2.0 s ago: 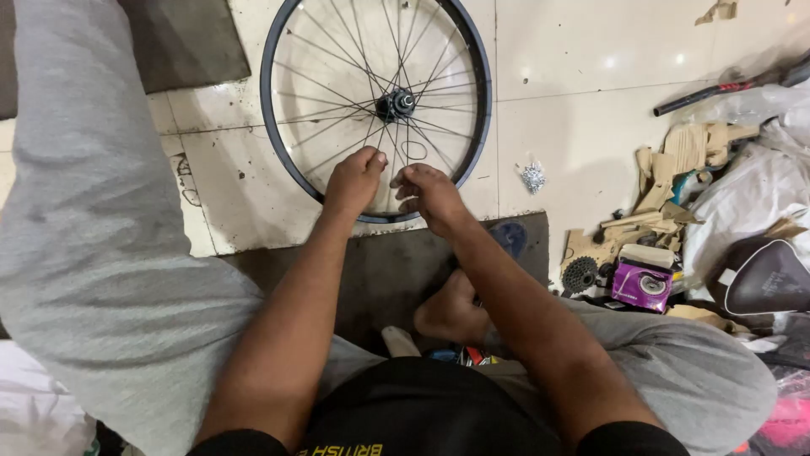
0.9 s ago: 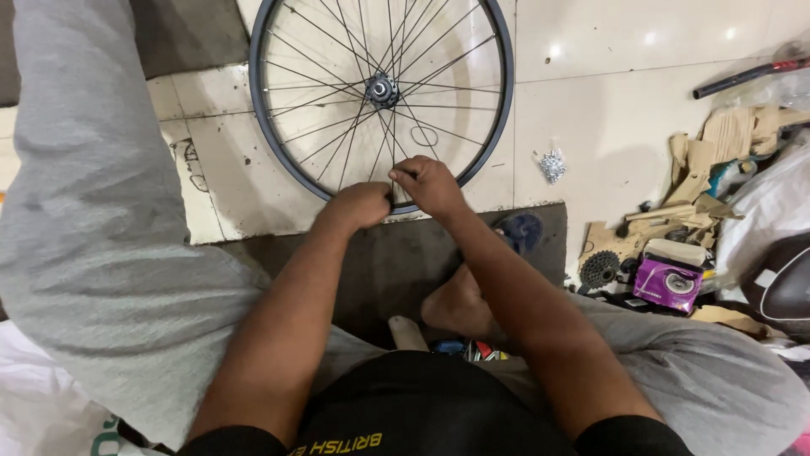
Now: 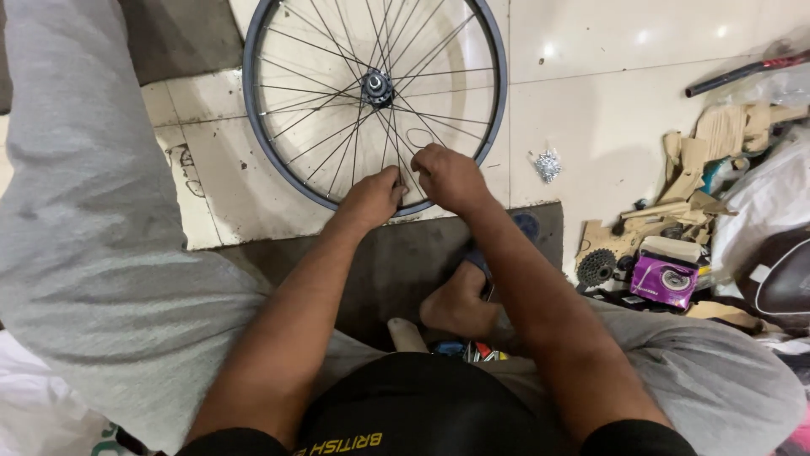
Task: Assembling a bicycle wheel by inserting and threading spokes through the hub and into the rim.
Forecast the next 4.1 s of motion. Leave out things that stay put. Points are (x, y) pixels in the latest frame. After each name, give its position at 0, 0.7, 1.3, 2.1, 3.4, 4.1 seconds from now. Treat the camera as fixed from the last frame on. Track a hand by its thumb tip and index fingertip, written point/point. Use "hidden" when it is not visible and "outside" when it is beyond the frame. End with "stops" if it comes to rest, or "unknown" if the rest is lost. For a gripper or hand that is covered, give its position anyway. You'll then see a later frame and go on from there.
black spoked bicycle wheel: (376, 89) (383, 91) (389, 68) (408, 132) (401, 135) (396, 131)
small silver spoke nipple: hidden hidden hidden (536, 203) (485, 198) (483, 196)
left hand: (407, 188)/(394, 183) (441, 152)/(440, 162) (436, 114)/(438, 130) (446, 161)/(448, 170) (453, 166)/(456, 179) (443, 162)/(450, 171)
right hand: (421, 171)/(417, 167) (641, 67)/(636, 63) (525, 133)/(527, 134) (550, 205)/(543, 195) (489, 205)/(492, 193) (487, 203)/(493, 189)

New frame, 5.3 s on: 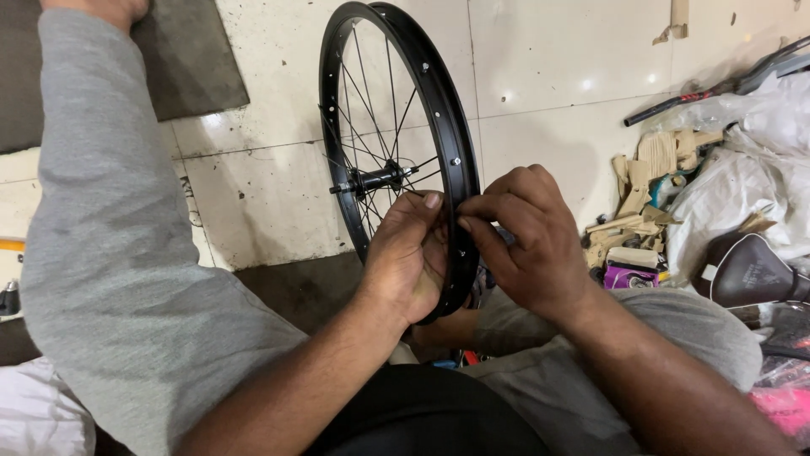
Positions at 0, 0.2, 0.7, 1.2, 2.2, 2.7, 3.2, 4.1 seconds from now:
black spoked bicycle wheel: (390, 171) (390, 171) (389, 169) (391, 166) (372, 167) stops
left hand: (432, 196)/(436, 205) (430, 194)/(436, 205) (429, 192)/(440, 198) (448, 200)/(445, 193) (445, 208)/(452, 199) (446, 207)/(454, 199) (443, 207)/(450, 203) (443, 218)/(447, 206)
right hand: (465, 219)/(467, 209) (466, 220)/(470, 208) (467, 212)/(482, 197) (472, 205)/(489, 199) (492, 196)/(492, 181) (486, 198)/(484, 186) (485, 201)/(483, 191) (482, 203)/(479, 193)

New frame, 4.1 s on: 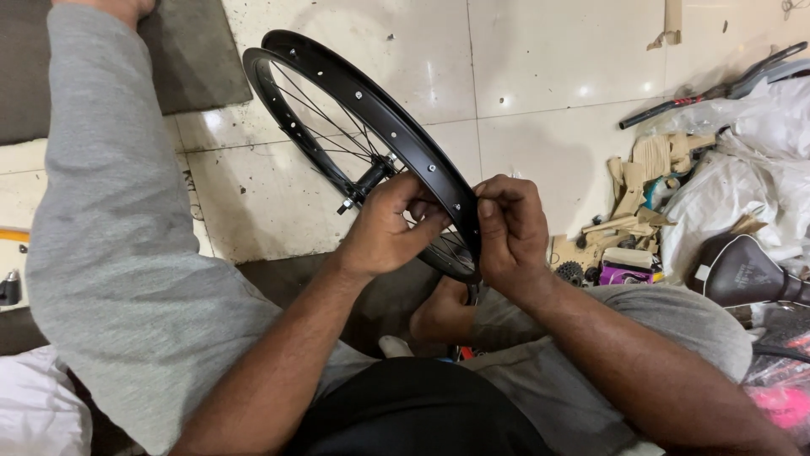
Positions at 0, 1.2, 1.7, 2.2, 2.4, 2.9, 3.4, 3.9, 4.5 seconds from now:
left hand: (447, 217)/(450, 206) (438, 207)/(441, 203) (442, 209)/(447, 200) (444, 206)/(452, 205) (444, 215)/(451, 205) (448, 215)/(453, 206) (442, 210)/(450, 205) (401, 180)/(399, 170) (406, 168)/(411, 168)
right hand: (486, 203)/(483, 193) (478, 200)/(472, 191) (481, 198)/(475, 191) (484, 204)/(478, 192) (485, 203)/(478, 192) (487, 204)/(478, 193) (484, 206)/(479, 193) (482, 204)/(479, 191) (485, 223)/(482, 210)

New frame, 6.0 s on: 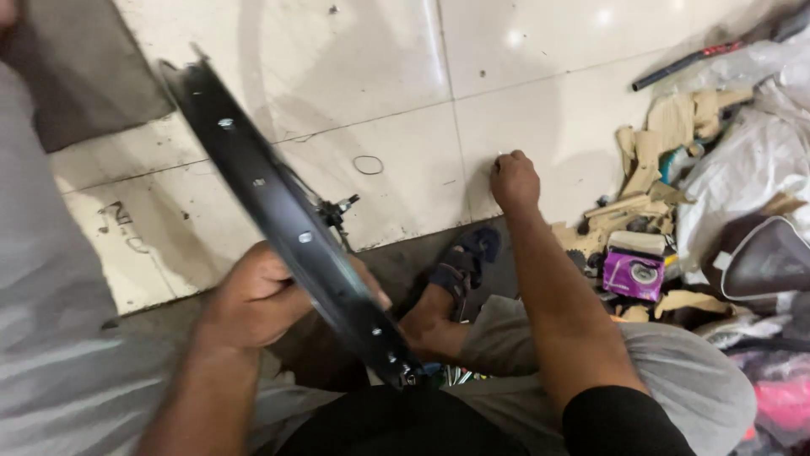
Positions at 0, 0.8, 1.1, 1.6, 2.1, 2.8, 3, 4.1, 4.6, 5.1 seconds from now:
black spoked bicycle wheel: (291, 222) (316, 241) (316, 256) (320, 253) (303, 264) (309, 268) (309, 266) (303, 258) stops
small silver spoke nipple: hidden (476, 261) (400, 327) (376, 333) (369, 327) hidden hidden (404, 276) (397, 262) (387, 267)
left hand: (333, 289)/(354, 287) (365, 289)/(377, 285) (366, 299)/(380, 291) (372, 299)/(383, 289) (374, 298)/(389, 286) (380, 301)/(391, 289) (384, 304)/(394, 288) (388, 279)/(403, 268) (380, 271)/(393, 254) (386, 261)/(394, 262)
right hand: (494, 164)/(497, 162) (488, 248)/(479, 244) (415, 332)/(406, 326) (382, 343)/(379, 330) (378, 338)/(375, 322) (379, 339)/(377, 328) (382, 333)/(380, 322) (399, 309)/(399, 298) (392, 330)/(408, 348) (389, 328)/(399, 330)

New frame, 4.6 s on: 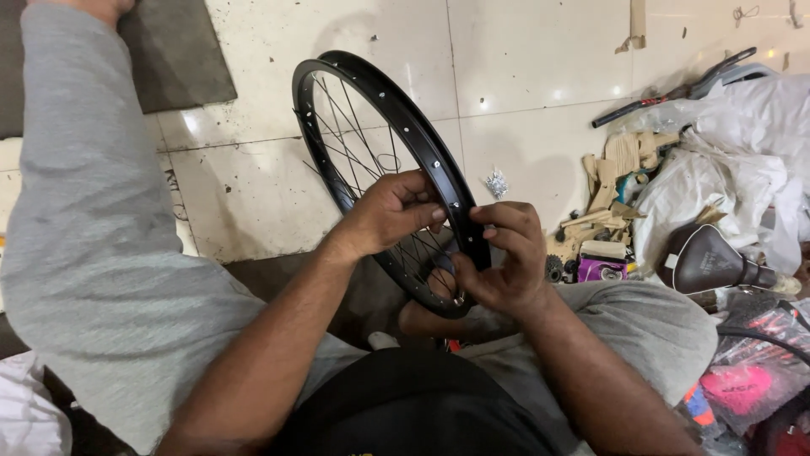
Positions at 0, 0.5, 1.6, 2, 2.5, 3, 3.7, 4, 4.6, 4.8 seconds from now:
right hand: (460, 247)/(490, 233) (460, 243)/(484, 220) (456, 247)/(494, 222) (452, 248)/(508, 202) (452, 248)/(506, 200) (450, 248)/(500, 199) stops

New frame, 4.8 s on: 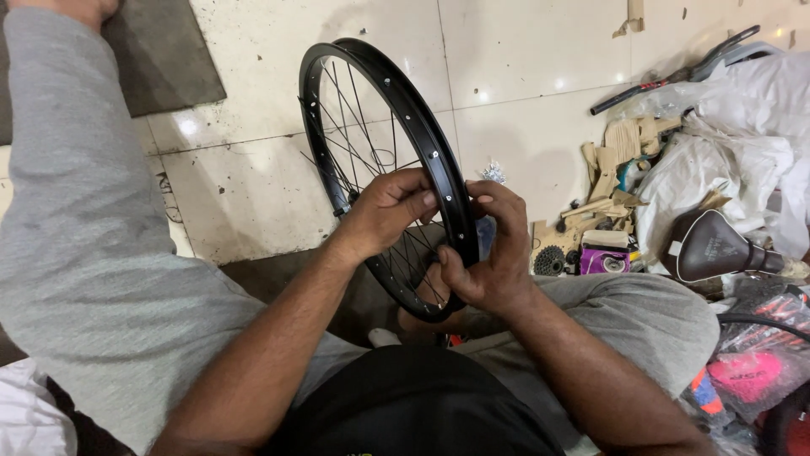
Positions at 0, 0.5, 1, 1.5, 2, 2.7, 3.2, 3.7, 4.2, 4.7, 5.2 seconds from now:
black spoked bicycle wheel: (387, 181) (418, 145) (345, 107) (338, 124) (345, 125) (350, 122) (349, 121) (354, 120) (356, 118) (351, 116) (348, 122)
left hand: (437, 198)/(447, 201) (347, 127)/(351, 116) (376, 157)/(369, 149) (370, 179)/(351, 169) (359, 169)/(344, 159) (349, 160)/(340, 155) (355, 165)/(346, 161) (353, 168)/(364, 171) (353, 167)/(361, 172) (346, 165)/(354, 168) (360, 170)/(359, 160)
right hand: (443, 243)/(484, 194) (531, 120)/(563, 96) (418, 191)/(430, 183) (356, 245)/(352, 250) (391, 101)/(379, 87) (371, 183)/(385, 180) (362, 190)/(357, 197) (393, 112)/(389, 108) (386, 107)/(383, 108) (439, 114)/(436, 113) (439, 174)/(439, 171)

